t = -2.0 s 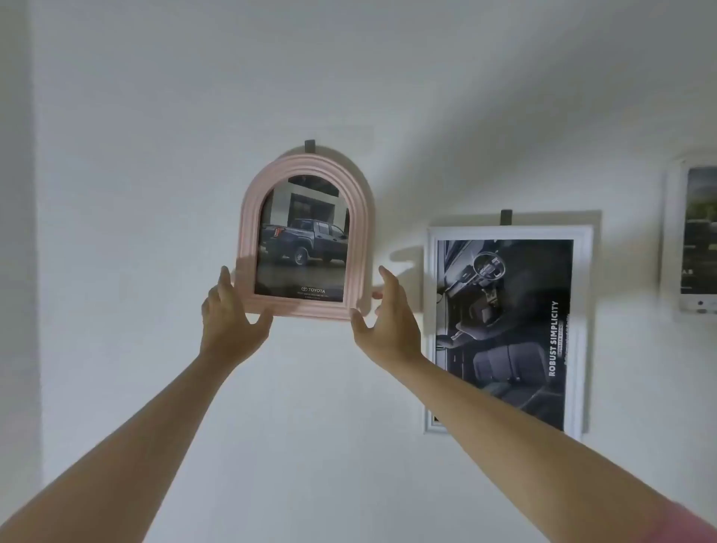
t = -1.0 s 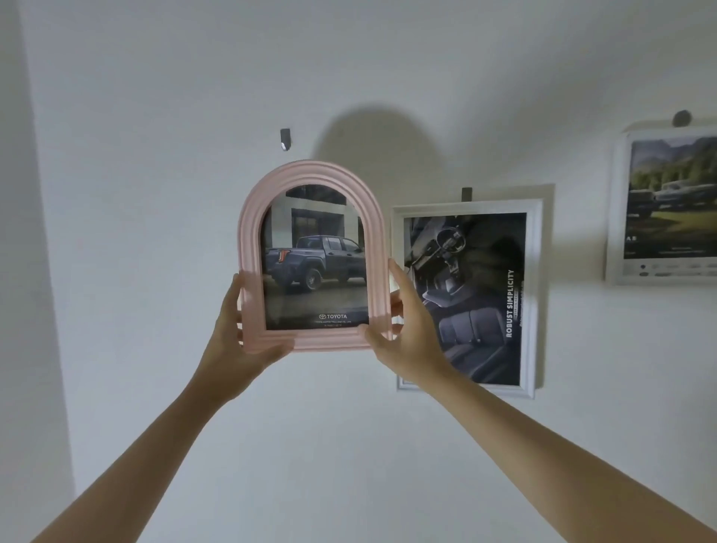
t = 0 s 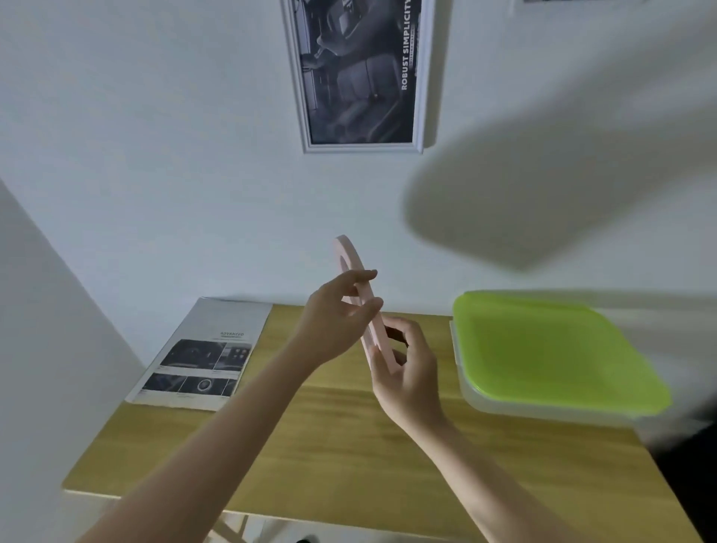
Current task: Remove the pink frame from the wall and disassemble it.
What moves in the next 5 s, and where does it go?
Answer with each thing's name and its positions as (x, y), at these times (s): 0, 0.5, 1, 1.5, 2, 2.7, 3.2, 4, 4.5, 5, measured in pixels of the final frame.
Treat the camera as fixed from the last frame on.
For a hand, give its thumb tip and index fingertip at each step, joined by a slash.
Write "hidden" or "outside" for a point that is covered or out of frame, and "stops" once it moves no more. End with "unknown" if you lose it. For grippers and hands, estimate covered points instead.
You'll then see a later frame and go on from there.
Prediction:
pink arched frame: (367, 308) (334, 373) (347, 403) (333, 422) (336, 424) (333, 422) (333, 422) (333, 418) (331, 422) (299, 394)
brown arched backing board: hidden (376, 366) (345, 401) (329, 418) (331, 421) (332, 420) (331, 421) (330, 410) (329, 412) (296, 386)
left hand: (381, 296)/(380, 270) (340, 336)/(348, 321) (302, 393)/(302, 361) (293, 479)/(285, 413) (291, 481)/(285, 411) (289, 480)/(282, 409) (289, 481)/(280, 408) (288, 477)/(284, 412) (288, 476)/(284, 415) (255, 443)/(254, 384)
right hand: (375, 346)/(377, 319) (417, 368)/(417, 356) (378, 406)/(399, 383) (353, 432)/(380, 407) (352, 432)/(373, 402) (332, 386)/(342, 356) (326, 383)/(342, 359) (328, 369)/(343, 345) (353, 446)/(385, 425) (314, 422)/(342, 396)

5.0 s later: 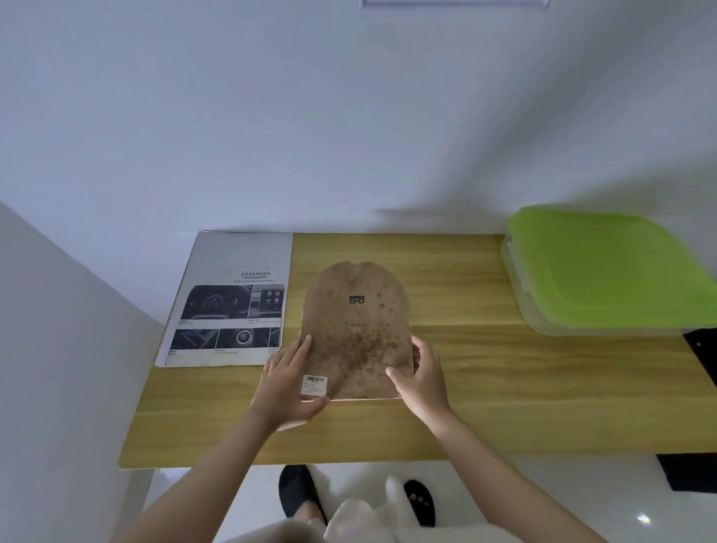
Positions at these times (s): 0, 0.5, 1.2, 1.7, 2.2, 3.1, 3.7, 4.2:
brown arched backing board: (357, 333) (389, 315) (467, 345) (471, 339) stops
arched Toyota truck picture with pale back: hidden (345, 333) (345, 333) (345, 333) (345, 333) (343, 328) (346, 325) (422, 334)
left hand: (329, 398)/(308, 336) (372, 386)/(339, 319) (461, 400)/(434, 366) (423, 398)/(411, 364) (324, 375)/(302, 331) (319, 380)/(304, 336) (320, 373)/(300, 336) (381, 369)/(366, 334)
right hand: (388, 369)/(409, 338) (426, 358)/(451, 322) (510, 389)/(518, 363) (467, 375)/(469, 354) (376, 321)/(378, 302) (367, 322)/(379, 282) (387, 336)/(396, 303) (456, 355)/(457, 314)

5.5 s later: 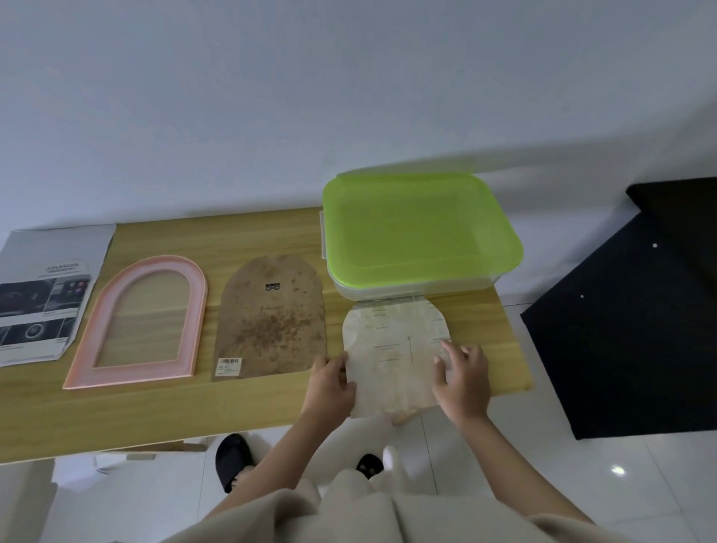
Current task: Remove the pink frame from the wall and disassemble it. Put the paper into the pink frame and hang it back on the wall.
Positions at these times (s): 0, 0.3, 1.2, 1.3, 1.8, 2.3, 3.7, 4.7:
arched car brochure cutout marked ADVANCED: (36, 309) (36, 309) (36, 309) (36, 309) (33, 314) (41, 315) (138, 322) (134, 318)
left hand: (350, 380)/(345, 351) (360, 384)/(347, 348) (42, 348)/(39, 330) (9, 352)/(6, 335) outside outside (75, 362)/(76, 346) (89, 360)/(87, 345)
right hand: (438, 365)/(442, 348) (439, 367)/(443, 350) (151, 316)/(152, 300) (115, 316)/(117, 297) (53, 281)/(76, 251) (63, 294)/(83, 260) (173, 288)/(174, 266) (186, 287)/(202, 261)

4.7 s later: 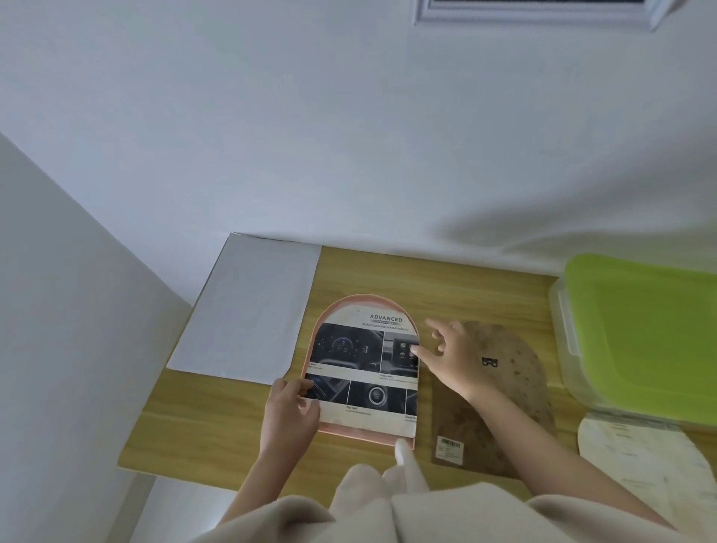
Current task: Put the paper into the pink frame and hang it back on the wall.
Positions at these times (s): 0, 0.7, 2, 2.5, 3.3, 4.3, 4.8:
brown arched backing board: (495, 394) (485, 398) (377, 378) (359, 365) (363, 366) (366, 374) (367, 374)
left hand: (315, 401)/(314, 385) (468, 418)/(448, 387) (344, 391)/(323, 359) (316, 381)/(309, 353) (308, 372)/(312, 353) (326, 345)/(326, 311) (325, 364)/(330, 315)
right hand: (414, 347)/(426, 318) (529, 411)/(551, 387) (415, 391)/(442, 360) (392, 381)/(410, 355) (387, 388)/(412, 360) (374, 447)/(422, 369) (375, 448)/(417, 367)

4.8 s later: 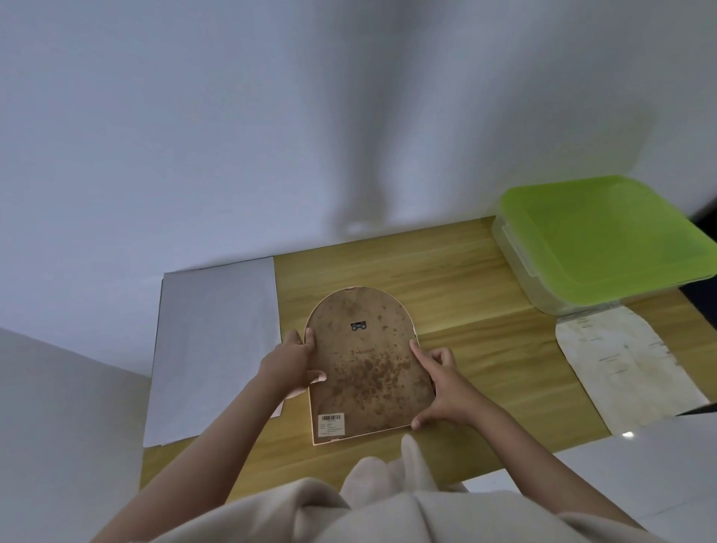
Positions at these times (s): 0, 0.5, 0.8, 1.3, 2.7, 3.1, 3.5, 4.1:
pink arched frame: (366, 365) (366, 366) (367, 363) (367, 359) (381, 337) (383, 313) (377, 305) (359, 306)
brown arched backing board: (366, 365) (366, 366) (367, 365) (367, 363) (380, 329) (389, 306) (387, 320) hidden
left hand: (326, 371)/(311, 322) (334, 419)/(310, 323) (329, 427)/(310, 322) (332, 424)/(310, 320) (332, 372)/(334, 326) (344, 363)/(355, 317) (374, 360)/(370, 313) (372, 367)/(369, 334)
right hand: (406, 429)/(413, 338) (406, 422)/(408, 332) (385, 381)/(385, 303) (381, 360)/(374, 289) (390, 332)/(409, 302) (363, 257)/(388, 203) (352, 248)/(394, 177) (378, 285)/(394, 219)

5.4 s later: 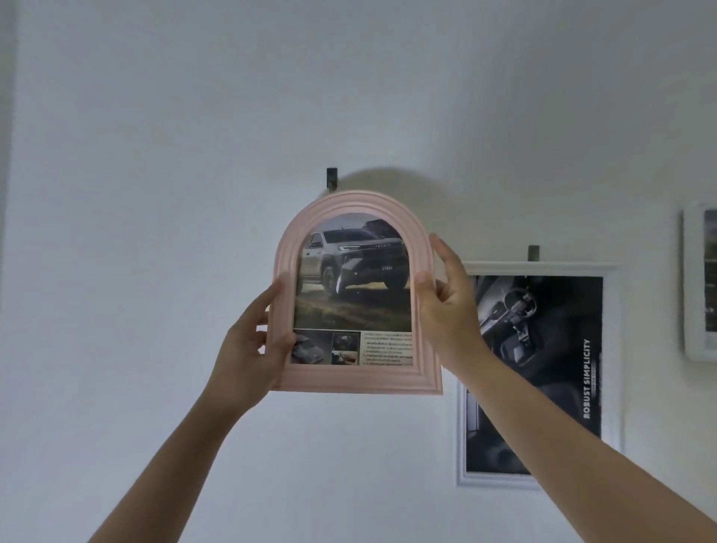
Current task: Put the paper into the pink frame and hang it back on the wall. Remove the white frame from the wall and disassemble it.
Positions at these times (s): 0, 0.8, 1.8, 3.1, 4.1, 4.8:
pink arched frame: (355, 294) (326, 272) (328, 268) (328, 268) (328, 268) hidden
arched car brochure cutout marked ADVANCED: (353, 291) (324, 273) (328, 269) (328, 269) hidden hidden
white rectangular frame with car interior picture: (538, 375) (538, 375) (538, 375) outside outside outside
left hand: (292, 330)/(282, 278) (269, 330)/(257, 283) (437, 473)/(419, 428) outside outside outside
right hand: (423, 273)/(432, 235) (383, 302)/(392, 270) (519, 434)/(536, 400) outside outside outside

